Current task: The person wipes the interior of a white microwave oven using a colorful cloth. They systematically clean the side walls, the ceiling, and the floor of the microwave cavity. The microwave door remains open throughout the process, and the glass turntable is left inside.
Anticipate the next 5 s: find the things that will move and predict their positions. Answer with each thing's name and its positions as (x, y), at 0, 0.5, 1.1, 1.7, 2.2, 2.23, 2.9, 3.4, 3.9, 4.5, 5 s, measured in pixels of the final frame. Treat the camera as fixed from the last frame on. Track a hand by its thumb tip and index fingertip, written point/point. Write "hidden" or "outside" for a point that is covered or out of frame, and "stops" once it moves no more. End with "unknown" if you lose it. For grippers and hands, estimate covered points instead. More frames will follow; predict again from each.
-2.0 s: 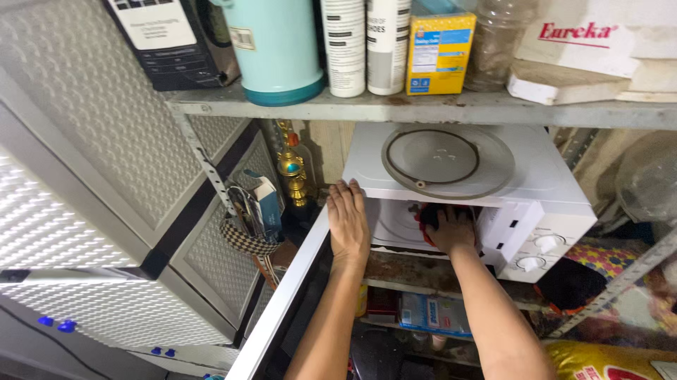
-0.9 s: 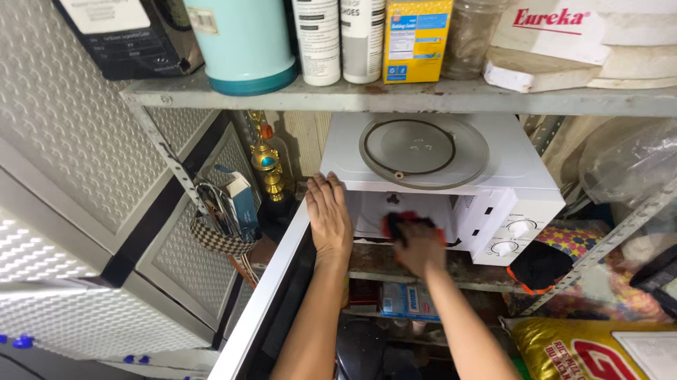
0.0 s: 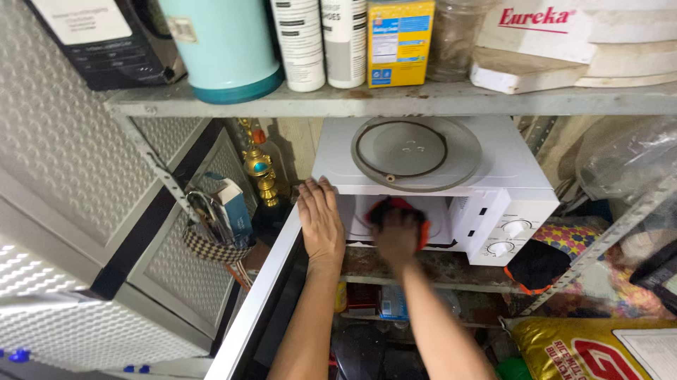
colorful cloth with black back and orange trim: (397, 216) (419, 222) (421, 219) (418, 218) (386, 204) (386, 207) (402, 208) (397, 216) (425, 266) (401, 263) (448, 207)
left hand: (327, 204)/(317, 174) (328, 204)/(317, 176) (329, 204)/(317, 176) (331, 205)/(318, 176) (333, 202)/(320, 175) (333, 202)/(320, 175) (332, 206)/(319, 176) (331, 204)/(318, 175) (371, 230)/(359, 202) (401, 248)/(393, 235) (442, 184)/(450, 191)
right hand: (376, 227)/(390, 213) (398, 226)/(414, 212) (407, 229)/(415, 215) (401, 228)/(414, 212) (356, 208)/(360, 189) (354, 212)/(357, 192) (386, 210)/(386, 198) (388, 234)/(386, 216) (438, 251)/(433, 246) (531, 206)/(541, 184) (511, 196)/(523, 171)

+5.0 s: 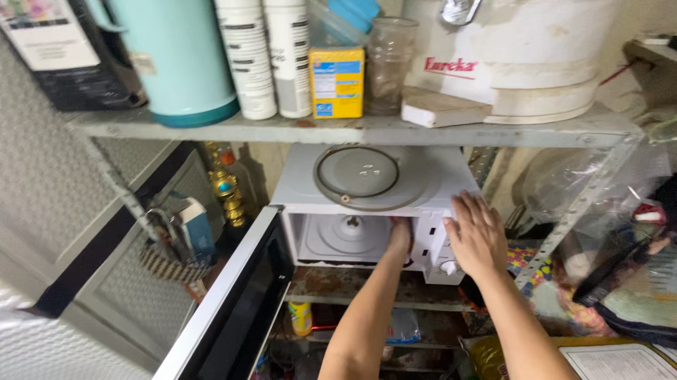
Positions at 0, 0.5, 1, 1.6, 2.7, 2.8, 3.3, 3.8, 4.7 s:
colorful cloth with black back and orange trim: (407, 229) (407, 234) (386, 241) (404, 245) (397, 231) (395, 231) (400, 239) (400, 229) (406, 237)
left hand: (400, 208)/(410, 215) (395, 210)/(407, 213) (381, 227)/(380, 223) (405, 231)/(406, 223) (408, 203)/(403, 202) (409, 202)/(402, 189) (395, 213)/(403, 222) (400, 193)/(408, 194) (396, 209)/(403, 203)

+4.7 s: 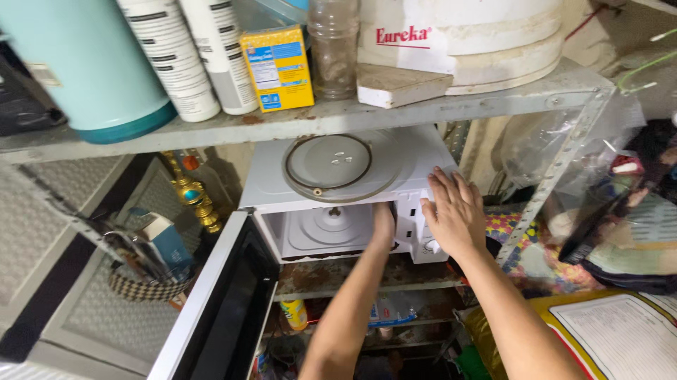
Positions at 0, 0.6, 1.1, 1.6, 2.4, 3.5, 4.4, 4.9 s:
colorful cloth with black back and orange trim: (392, 220) (391, 212) (384, 223) (396, 218) hidden (379, 215) (371, 217) (349, 221)
left hand: (379, 193)/(387, 185) (387, 176)/(394, 178) (385, 219)/(390, 204) (385, 192)/(393, 203) (375, 165)/(381, 165) (354, 200)/(373, 189) (347, 205)/(367, 191) (321, 210)/(337, 209)

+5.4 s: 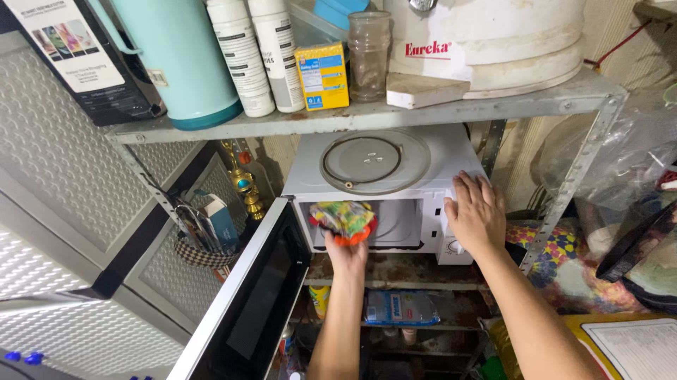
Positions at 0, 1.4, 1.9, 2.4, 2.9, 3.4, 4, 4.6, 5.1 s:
colorful cloth with black back and orange trim: (343, 221) (372, 213) (412, 209) (324, 204) (358, 212) (362, 211) (384, 252) (362, 236) hidden
left hand: (326, 224)/(341, 205) (378, 206)/(356, 204) (414, 204)/(389, 192) (314, 197)/(316, 196) (340, 208)/(357, 192) (344, 200)/(363, 187) (365, 237)/(369, 234) (325, 225)/(312, 196) (313, 210)/(303, 187)
right hand: (448, 200)/(458, 178) (450, 202)/(460, 180) (451, 200)/(462, 179) (447, 200)/(457, 179) (449, 201)/(459, 179) (449, 200)/(459, 179) (436, 234)/(438, 212) (366, 228)/(358, 229) (322, 198)/(312, 195)

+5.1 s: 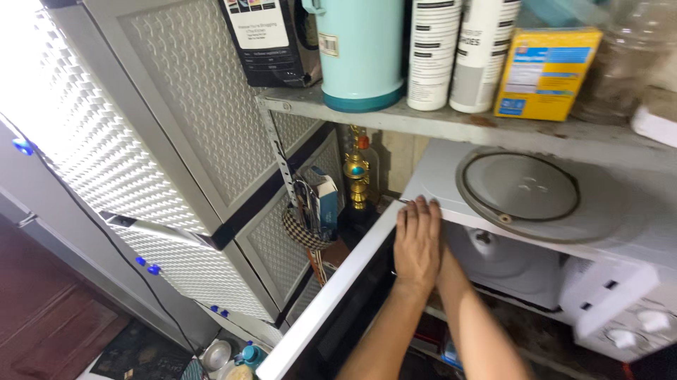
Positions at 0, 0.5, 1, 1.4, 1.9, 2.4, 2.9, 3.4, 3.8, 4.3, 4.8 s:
colorful cloth with black back and orange trim: hidden hidden hidden hidden hidden hidden hidden (445, 247) (491, 266) (513, 273) (464, 241)
right hand: (427, 206)/(415, 200) (415, 218)/(418, 205) (432, 194)/(436, 186) (411, 242)/(415, 217) (435, 192)/(426, 192) (415, 251)/(421, 233) (437, 194)/(430, 193) (427, 271)/(423, 265) (467, 277)/(472, 266) (487, 284)/(494, 269) (422, 247)/(435, 221)

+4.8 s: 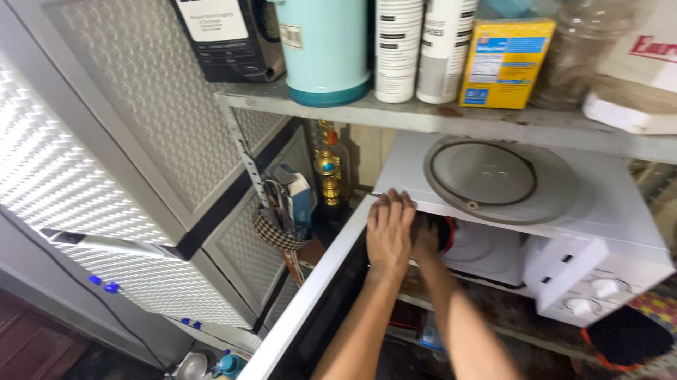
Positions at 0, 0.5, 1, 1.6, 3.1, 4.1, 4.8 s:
colorful cloth with black back and orange trim: (435, 231) (428, 245) hidden hidden hidden (425, 236) (430, 235)
right hand: (396, 239)/(407, 213) (391, 261)/(396, 248) (378, 235)/(379, 222) (385, 231)/(387, 215) (410, 224)/(394, 217) (454, 218)/(441, 212) (465, 215)/(452, 205)

